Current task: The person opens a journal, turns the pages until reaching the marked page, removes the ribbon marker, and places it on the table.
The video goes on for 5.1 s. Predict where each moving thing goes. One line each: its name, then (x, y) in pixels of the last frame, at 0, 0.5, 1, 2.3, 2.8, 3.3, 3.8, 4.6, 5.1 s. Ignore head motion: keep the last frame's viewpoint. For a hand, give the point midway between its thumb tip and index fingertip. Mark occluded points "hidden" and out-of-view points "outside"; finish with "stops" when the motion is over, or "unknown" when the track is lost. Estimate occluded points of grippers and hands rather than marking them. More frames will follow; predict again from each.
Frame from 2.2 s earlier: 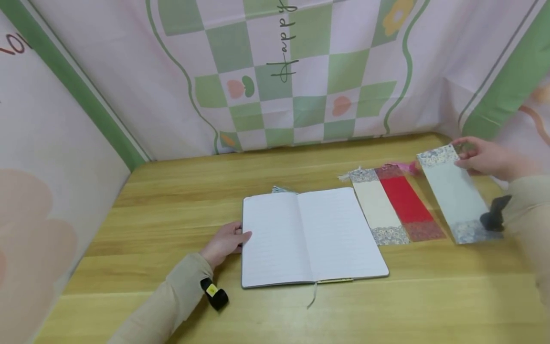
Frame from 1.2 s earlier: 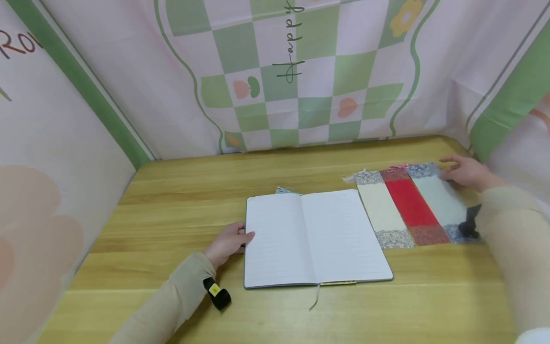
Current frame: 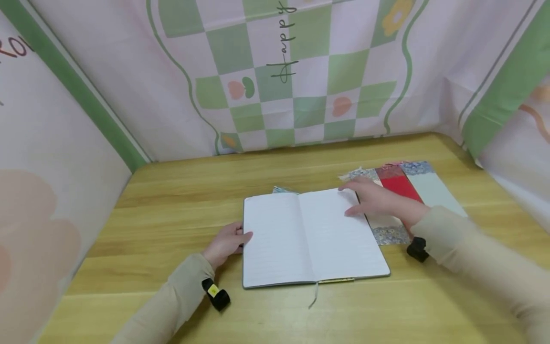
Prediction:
right hand: (353, 202) (347, 202) (345, 203) (350, 214) (336, 212) (311, 251) (314, 263) (340, 213) (344, 203)

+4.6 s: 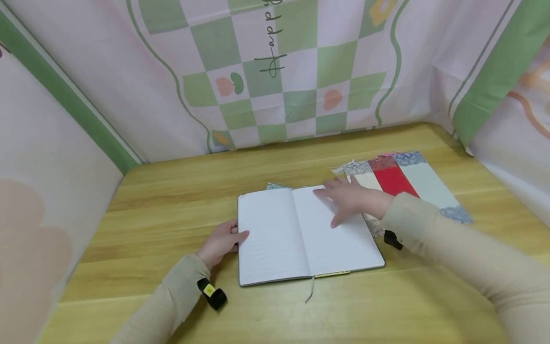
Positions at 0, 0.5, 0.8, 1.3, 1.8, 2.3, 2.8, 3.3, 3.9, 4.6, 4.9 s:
right hand: (333, 208) (338, 197) (338, 198) (339, 202) (341, 213) (318, 213) (301, 249) (305, 255) (327, 221) (334, 202) (336, 199)

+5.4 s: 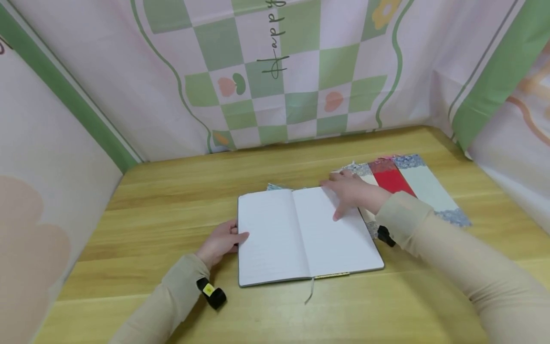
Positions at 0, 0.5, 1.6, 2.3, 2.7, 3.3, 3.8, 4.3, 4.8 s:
right hand: (337, 201) (341, 202) (329, 200) (299, 249) (298, 256) (322, 234) (336, 208) (342, 199) (343, 200)

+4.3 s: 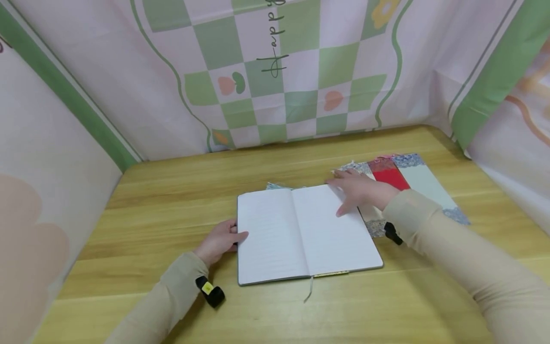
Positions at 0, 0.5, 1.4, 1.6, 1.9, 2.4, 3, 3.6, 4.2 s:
right hand: (341, 198) (343, 199) (347, 213) (345, 211) (339, 202) (312, 217) (300, 256) (317, 234) (332, 206)

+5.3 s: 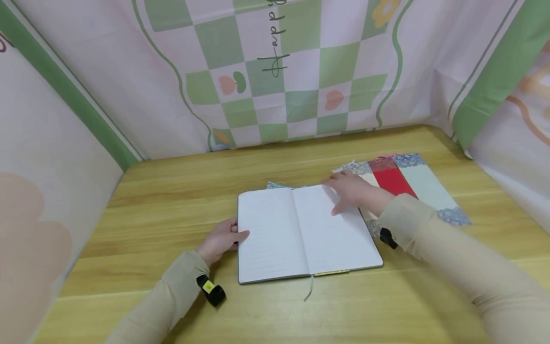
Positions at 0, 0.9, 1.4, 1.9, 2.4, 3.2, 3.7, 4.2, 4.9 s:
right hand: (338, 198) (340, 215) (335, 204) (308, 219) (301, 258) (319, 230) (337, 204) (341, 198) (342, 205)

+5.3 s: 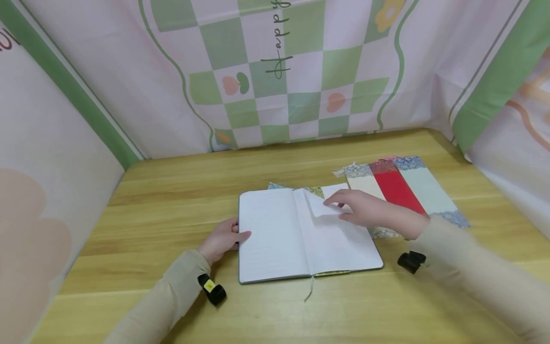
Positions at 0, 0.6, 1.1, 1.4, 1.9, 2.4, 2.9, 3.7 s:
yellow bookmark with patterned ends: (315, 192) (315, 192) (315, 192) (315, 192) (315, 192) (315, 192) (320, 230) (322, 230)
right hand: (343, 212) (330, 201) (301, 245) (298, 258) (300, 255) (325, 205) (328, 201) (331, 195)

